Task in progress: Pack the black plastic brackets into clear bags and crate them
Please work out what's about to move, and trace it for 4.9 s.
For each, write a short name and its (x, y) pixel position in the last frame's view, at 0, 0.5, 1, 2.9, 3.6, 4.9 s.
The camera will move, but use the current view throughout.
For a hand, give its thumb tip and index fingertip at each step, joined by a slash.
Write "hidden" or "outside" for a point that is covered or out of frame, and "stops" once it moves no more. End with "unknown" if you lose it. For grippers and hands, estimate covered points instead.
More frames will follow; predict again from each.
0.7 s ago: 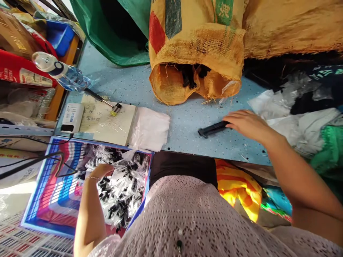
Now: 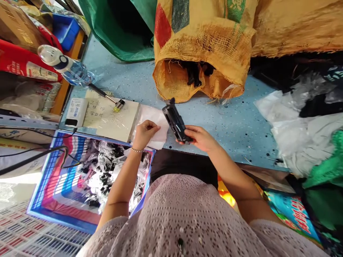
black plastic bracket: (176, 122) (173, 122) (169, 131) hidden hidden hidden
left hand: (159, 127)/(155, 128) (150, 129)/(157, 123) (152, 139)/(163, 126) (118, 147)/(118, 145) (202, 68)/(199, 65) (198, 120)/(194, 126)
right hand: (184, 131)/(179, 132) (178, 131)/(173, 135) (173, 134)/(170, 132) (181, 139)/(180, 140) (201, 123)/(198, 125) (196, 105)/(196, 110)

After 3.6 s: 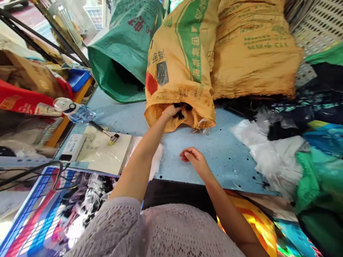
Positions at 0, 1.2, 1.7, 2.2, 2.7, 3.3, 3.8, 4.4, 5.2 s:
black plastic bracket: hidden hidden (182, 109) (180, 124) (178, 144) (175, 150) (195, 157) stops
black plastic bracket: hidden hidden hidden hidden hidden hidden (179, 125) (174, 151) (181, 154)
left hand: (182, 107)/(180, 105) (183, 149)/(181, 154) (179, 146)/(177, 140) unknown
right hand: (185, 153)/(183, 153) (179, 137)/(181, 140) (187, 114)/(183, 109) (181, 144)/(183, 132) (182, 135)/(182, 140) (178, 132)/(180, 133) (185, 134)/(181, 129) (175, 142)/(179, 145) (168, 102)/(166, 101)

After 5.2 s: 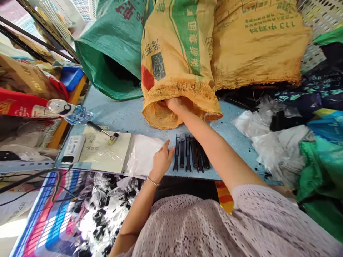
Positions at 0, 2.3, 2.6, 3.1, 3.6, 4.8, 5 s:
black plastic bracket: hidden (175, 153) (170, 143) (183, 157) stops
black plastic bracket: hidden hidden (176, 115) (165, 150) (167, 151) (187, 149) (180, 152)
clear plastic bag: hidden hidden hidden hidden hidden (170, 154) (163, 160)
left hand: (172, 148)/(169, 140) (175, 148)/(171, 141) (171, 145)/(169, 139) (159, 137)/(169, 133) (169, 143)/(168, 140) (167, 162)/(165, 164) (165, 156)/(164, 158)
right hand: (166, 96)/(164, 95) (172, 91)/(173, 95) (179, 125)/(175, 117) (178, 172)/(176, 164) (172, 148)/(177, 158) (191, 167)/(189, 161) (183, 168)/(178, 165)

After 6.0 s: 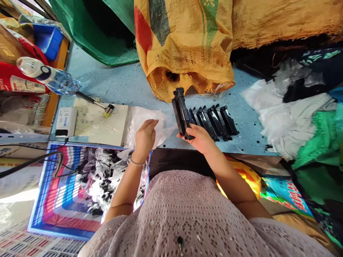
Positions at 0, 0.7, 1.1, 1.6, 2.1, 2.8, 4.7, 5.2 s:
black plastic bracket: (204, 123) (204, 123) (204, 123) (204, 123) (204, 123) (204, 123) (192, 125) (172, 121)
black plastic bracket: (193, 119) (193, 119) (193, 119) (193, 119) (182, 124) (159, 120) hidden hidden
black plastic bracket: (182, 114) (169, 130) (173, 127) hidden hidden hidden hidden hidden
clear plastic bag: (165, 130) (162, 122) (168, 120) hidden hidden hidden hidden hidden
left hand: (152, 128)/(159, 122) (165, 142)/(176, 130) (163, 147)/(176, 136) unknown
right hand: (186, 129)/(181, 128) (177, 141)/(174, 141) (178, 134)/(175, 139) (182, 141)/(181, 135) (192, 132)/(190, 123) (167, 132)/(164, 130) (200, 131)/(198, 126) (177, 130)/(173, 128)

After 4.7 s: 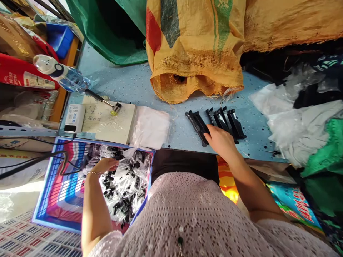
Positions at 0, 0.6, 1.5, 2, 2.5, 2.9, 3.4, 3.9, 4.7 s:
black plastic bracket: (223, 123) (223, 123) (223, 123) (223, 123) (223, 123) (215, 125) (223, 124) (223, 124) (177, 125)
black plastic bracket: (198, 127) (180, 122) (166, 135) (126, 175) hidden hidden hidden hidden hidden
yellow woven sack: (196, 50) (196, 50) (196, 50) (196, 50) (196, 50) (196, 50) (200, 16) (193, 35) (193, 35)
clear plastic bag: hidden (156, 126) (159, 124) (130, 165) hidden hidden hidden hidden hidden
left hand: (127, 160)/(131, 161) (160, 127)/(157, 128) (160, 148)/(171, 135) (121, 188)/(127, 180) (124, 166)/(118, 169) (159, 109)/(164, 100) (162, 80)/(166, 78) (139, 102)/(143, 96) (160, 128)/(154, 127)
right hand: (205, 134)/(204, 128) (184, 131)/(180, 129) (168, 138)/(167, 139) (176, 149)/(170, 144) (223, 130)/(225, 123) (215, 126)/(215, 118) (160, 70)/(158, 69) (211, 108)/(207, 103) (177, 132)/(173, 131)

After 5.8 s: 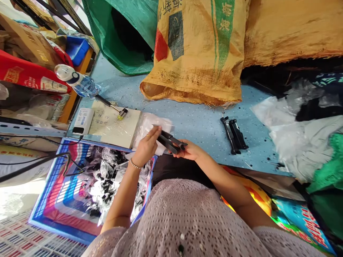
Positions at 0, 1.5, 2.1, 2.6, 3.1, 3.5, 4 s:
black plastic bracket: (234, 134) (234, 134) (234, 134) (234, 134) (234, 134) (235, 128) (214, 148)
clear plastic bag: hidden (171, 124) (185, 138) (183, 137) (183, 135) (186, 139) (192, 133)
left hand: (155, 141)/(164, 127) (120, 166)/(112, 171) (183, 131)/(183, 134) (187, 135)/(183, 135) (176, 131)/(177, 133) (178, 135)/(181, 131) (189, 138)/(198, 121)
right hand: (171, 144)/(170, 145) (176, 135)/(176, 124) (194, 143)/(188, 140) (187, 131)/(189, 134) (189, 129)/(190, 132) (227, 134)/(229, 128) (212, 157)/(208, 162)

